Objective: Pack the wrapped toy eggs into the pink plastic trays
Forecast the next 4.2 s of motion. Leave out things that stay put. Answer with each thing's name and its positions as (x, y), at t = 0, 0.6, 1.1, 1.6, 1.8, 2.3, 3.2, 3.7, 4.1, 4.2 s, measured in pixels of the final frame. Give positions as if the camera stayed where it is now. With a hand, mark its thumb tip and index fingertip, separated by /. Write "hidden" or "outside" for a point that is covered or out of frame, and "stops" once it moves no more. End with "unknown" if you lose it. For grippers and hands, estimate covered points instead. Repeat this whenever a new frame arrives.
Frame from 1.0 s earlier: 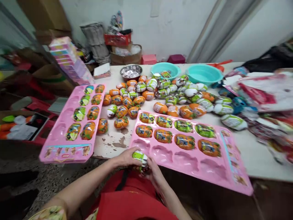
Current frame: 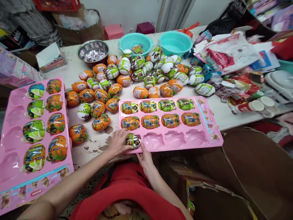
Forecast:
green and white toy egg: (132, 141) (132, 135) (132, 135) (132, 135) (132, 135) (132, 135) hidden hidden hidden hidden
green and white toy egg: (124, 65) (124, 65) (130, 64) (162, 128) (159, 137) (157, 136) hidden hidden (158, 133) (158, 133)
green and white toy egg: hidden hidden hidden hidden hidden hidden (187, 132) (180, 137) (176, 135) (176, 135)
left hand: (133, 143)/(129, 132) (125, 124)/(118, 121) (140, 70)/(132, 63) (165, 136)/(169, 122) (162, 144)/(165, 134) (157, 150)/(160, 134) (188, 133)/(192, 123) (185, 143)/(187, 133) (183, 59)/(173, 48) (186, 62)/(177, 53)

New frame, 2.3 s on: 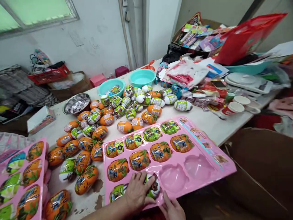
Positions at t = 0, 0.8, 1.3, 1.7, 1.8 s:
green and white toy egg: hidden (180, 170) (178, 178) (173, 177) (173, 177)
left hand: (156, 211)/(154, 181) (179, 174)/(179, 157) (184, 190)/(182, 170) (149, 95)/(139, 90) (152, 97)/(143, 93)
right hand: (163, 194)/(163, 197) (192, 180)/(190, 181) (194, 182)/(191, 184) unknown

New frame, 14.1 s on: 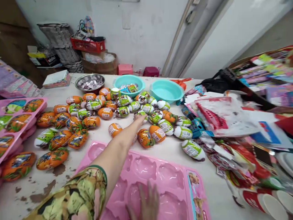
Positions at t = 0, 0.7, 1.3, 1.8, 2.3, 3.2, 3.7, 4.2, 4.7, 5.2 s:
green and white toy egg: hidden (93, 153) (92, 152) (93, 145) stops
green and white toy egg: (193, 150) (193, 150) (193, 150) (193, 150) (161, 157) (112, 159) (112, 151) stops
green and white toy egg: (166, 126) (166, 126) (166, 126) (166, 126) (166, 126) (166, 126) (153, 137) (134, 152) (137, 163) (135, 163)
right hand: (134, 200)/(142, 182) (118, 182)/(124, 168) (98, 159)/(105, 149) (156, 139)/(163, 134) (157, 157)/(160, 148) (114, 165)/(123, 156) unknown

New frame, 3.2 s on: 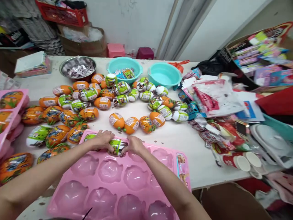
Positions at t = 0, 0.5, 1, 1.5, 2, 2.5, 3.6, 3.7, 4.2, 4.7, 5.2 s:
green and white toy egg: (118, 147) (116, 141) stops
green and white toy egg: (165, 112) (155, 123) (140, 139) (141, 148) (140, 148) (143, 150) (142, 142) stops
green and white toy egg: (180, 116) (180, 116) (180, 116) (180, 116) (180, 116) (180, 116) (164, 151) (163, 151) (161, 151) (165, 145) (165, 145)
orange toy egg: (147, 124) (147, 124) (147, 124) (147, 124) (147, 124) (147, 124) (147, 124) (147, 124) (147, 124) (150, 125) (96, 152)
left hand: (113, 150)/(114, 138) (115, 144)/(113, 137) (138, 148)/(138, 134) (141, 155)/(140, 137) (134, 152)/(137, 140) (137, 150)/(141, 141) (162, 162)/(163, 143) (164, 162)/(162, 140) (158, 155)/(160, 142) (144, 129)/(152, 119) (93, 164)/(97, 142)

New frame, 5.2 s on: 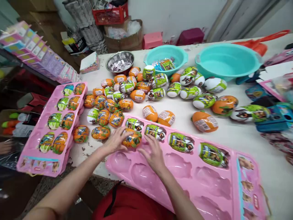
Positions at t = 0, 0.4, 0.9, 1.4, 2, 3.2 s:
orange toy egg: (150, 114) (150, 114) (150, 114) (154, 121) (152, 153) (151, 149)
orange toy egg: (166, 119) (166, 119) (166, 119) (166, 119) (166, 119) (179, 164)
left hand: (127, 148)/(132, 130) (126, 143)/(123, 134) (132, 124)/(134, 116) (150, 126)/(155, 116) (155, 164)/(160, 154) (181, 178)/(195, 172)
right hand: (142, 147)/(145, 136) (129, 149)/(131, 139) (138, 160)/(142, 148) (162, 153)/(170, 139) (150, 168)/(161, 160) (189, 176)/(202, 172)

